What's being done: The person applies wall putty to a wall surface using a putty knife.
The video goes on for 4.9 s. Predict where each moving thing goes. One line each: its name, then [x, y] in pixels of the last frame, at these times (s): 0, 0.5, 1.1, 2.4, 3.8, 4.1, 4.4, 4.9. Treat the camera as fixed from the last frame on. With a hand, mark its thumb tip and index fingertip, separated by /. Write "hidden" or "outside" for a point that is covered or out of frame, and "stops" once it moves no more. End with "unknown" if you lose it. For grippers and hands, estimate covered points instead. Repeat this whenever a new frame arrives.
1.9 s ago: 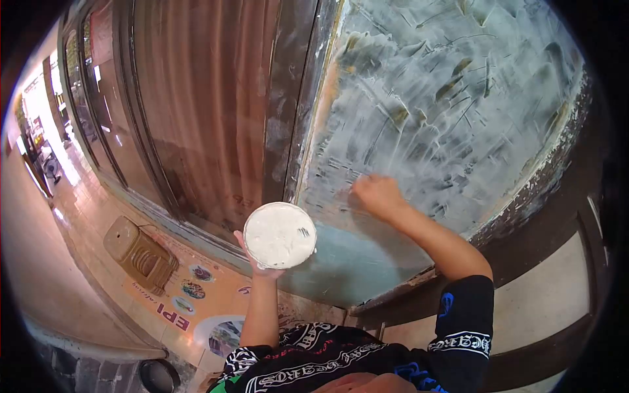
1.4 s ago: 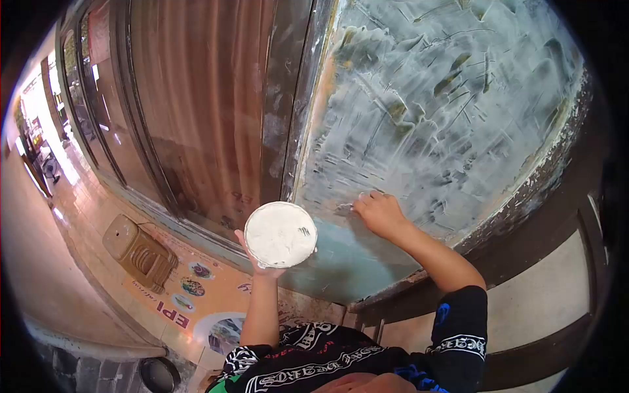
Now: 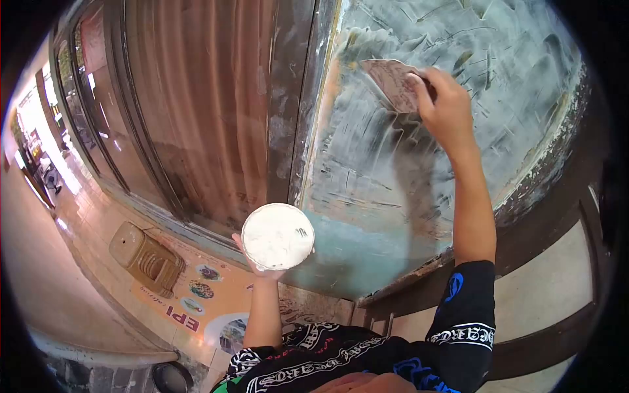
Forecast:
round tub of white putty: [278, 237] [280, 240] [341, 268] [330, 269] [313, 242] [311, 244] [312, 244] [322, 233]
wide red putty knife: [395, 84] [401, 115] [370, 250] [367, 251] [328, 226] [331, 226] [331, 228] [332, 212]
left hand: [231, 238]/[266, 213] [235, 238]/[272, 216] [297, 252]/[337, 243] [285, 286]/[310, 242] [246, 267]/[294, 206] [244, 255]/[295, 210] [247, 253]/[297, 211] [265, 229]/[313, 196]
right hand: [407, 84]/[411, 83] [424, 107]/[425, 105] [384, 236]/[378, 236] [384, 232]/[375, 221] [333, 203]/[323, 194] [335, 204]/[327, 195] [333, 208]/[324, 197] [349, 197]/[345, 189]

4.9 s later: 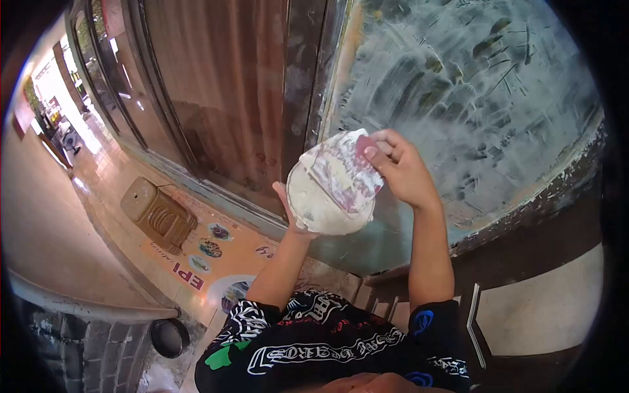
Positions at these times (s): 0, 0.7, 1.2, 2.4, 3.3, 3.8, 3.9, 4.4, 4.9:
round tub of white putty: [329, 195] [345, 189] [339, 187] [326, 193] [318, 195] stops
wide red putty knife: [342, 170] [428, 85] [430, 79] [432, 77] [419, 97] [414, 100] [447, 73] [439, 82] [404, 101]
left hand: [266, 182]/[325, 152] [291, 174]/[344, 157] [283, 174]/[338, 158] [269, 182]/[326, 161] [263, 188]/[312, 168] [264, 188]/[311, 168] [264, 189]/[311, 170] [257, 189]/[304, 169] [260, 187]/[309, 168]
right hand: [363, 155]/[360, 146] [448, 75]/[456, 72] [450, 67]/[458, 65] [454, 61]/[459, 61] [443, 85]/[449, 83] [434, 92]/[441, 90] [469, 64]/[475, 65] [460, 85]/[461, 81] [427, 94]/[433, 93]

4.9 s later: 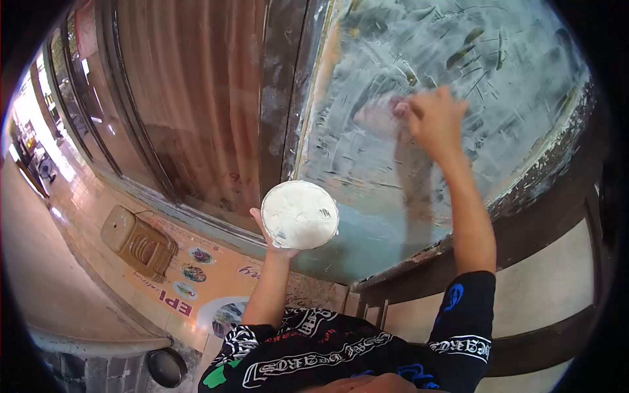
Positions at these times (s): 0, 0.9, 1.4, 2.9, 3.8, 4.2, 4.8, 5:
round tub of white putty: [300, 215] [301, 217] [319, 218] [296, 218] [307, 213] [306, 214] [315, 215] [318, 216]
wide red putty knife: [381, 116] [411, 140] [426, 142] [488, 64] [451, 90] [442, 114] [454, 97] [520, 56]
left hand: [245, 211]/[291, 188] [247, 218]/[292, 190] [265, 217]/[310, 191] [243, 225]/[283, 194] [254, 214]/[296, 187] [255, 216]/[295, 189] [264, 215]/[306, 189] [267, 216]/[308, 191]
right hand: [404, 108]/[409, 106] [435, 134]/[437, 130] [447, 141]/[452, 137] [504, 68]/[505, 70] [468, 85]/[472, 83] [462, 107]/[464, 105] [477, 90]/[481, 90] [534, 59]/[534, 62]

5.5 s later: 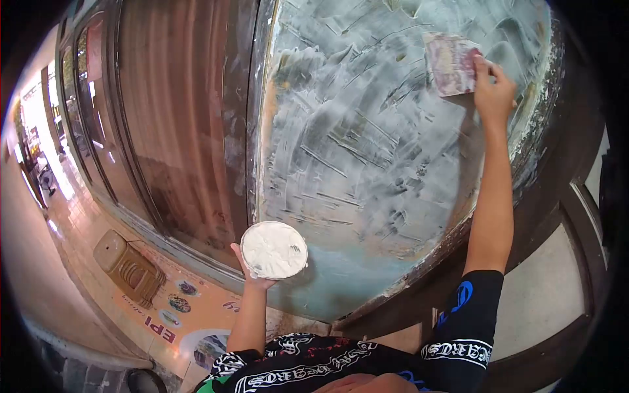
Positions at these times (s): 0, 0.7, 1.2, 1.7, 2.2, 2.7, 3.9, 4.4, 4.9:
round tub of white putty: [274, 251] [265, 252] [269, 255] [266, 262] [262, 260] [250, 260] [288, 281] [308, 308] [291, 306]
wide red putty knife: [453, 65] [405, 121] [412, 129] [427, 93] [383, 107] [321, 162] [320, 267] [329, 269] [337, 289]
left hand: [228, 245]/[268, 227] [222, 249]/[260, 229] [222, 253]/[260, 231] [218, 263]/[254, 238] [213, 263]/[251, 236] [204, 263]/[236, 237] [240, 268]/[277, 257] [260, 294]/[297, 284] [245, 291]/[282, 280]
right hand: [468, 60]/[469, 65] [430, 110]/[428, 107] [434, 125]/[435, 121] [443, 90]/[444, 95] [404, 100]/[408, 103] [335, 157]/[342, 158] [333, 249]/[325, 246] [344, 261]/[339, 257] [349, 273]/[341, 267]

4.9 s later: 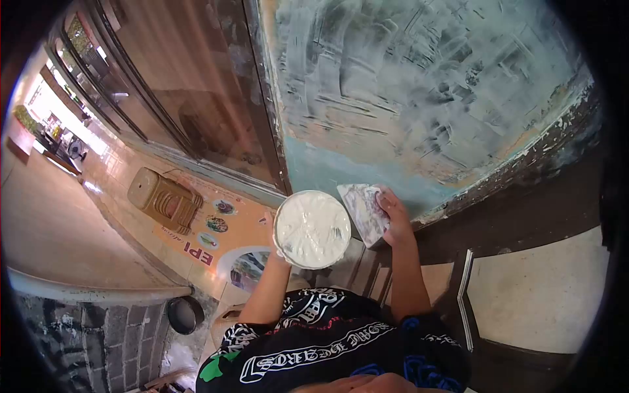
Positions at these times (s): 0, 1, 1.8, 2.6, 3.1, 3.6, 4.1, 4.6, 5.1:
round tub of white putty: [312, 229] [284, 219] [267, 178] [270, 184] [269, 192] [275, 192] [241, 159] [253, 169] [251, 172]
wide red putty knife: [365, 211] [326, 166] [295, 160] [282, 163] [253, 163] [252, 172] [246, 138] [244, 157] [244, 154]
left hand: [261, 212]/[303, 198] [238, 191]/[275, 184] [212, 174]/[264, 149] [217, 174]/[251, 149] [231, 158]/[266, 146] [244, 152]/[281, 143] [235, 146]/[263, 87] [241, 133]/[274, 95] [283, 177]/[281, 94]
right hand: [380, 194]/[372, 185] [339, 166]/[337, 158] [313, 150]/[316, 132] [293, 139]/[293, 131] [251, 137]/[253, 141] [243, 150]/[248, 150] [234, 110]/[239, 108] [229, 123]/[236, 122] [232, 125]/[234, 122]

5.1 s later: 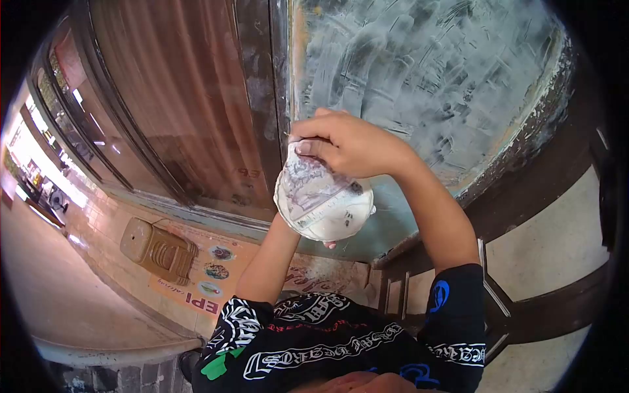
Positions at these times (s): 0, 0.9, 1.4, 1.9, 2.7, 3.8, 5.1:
round tub of white putty: [323, 198] [320, 196] [320, 196] [314, 190] [314, 190] [311, 151] [270, 176]
wide red putty knife: [313, 182] [314, 186] [313, 180] [320, 162] [326, 167] [338, 28] [334, 48]
left hand: [361, 197]/[342, 123] [334, 158]/[344, 130] [286, 151]/[326, 137] [261, 159]/[322, 144] [260, 166]/[321, 151] [257, 142]/[317, 121] [221, 172]/[270, 145]
right hand: [301, 153]/[297, 151] [306, 163]/[300, 161] [308, 152]/[309, 152] [326, 130]/[328, 141] [328, 138]/[330, 146] [342, 5]/[348, 6] [344, 49]/[348, 47]

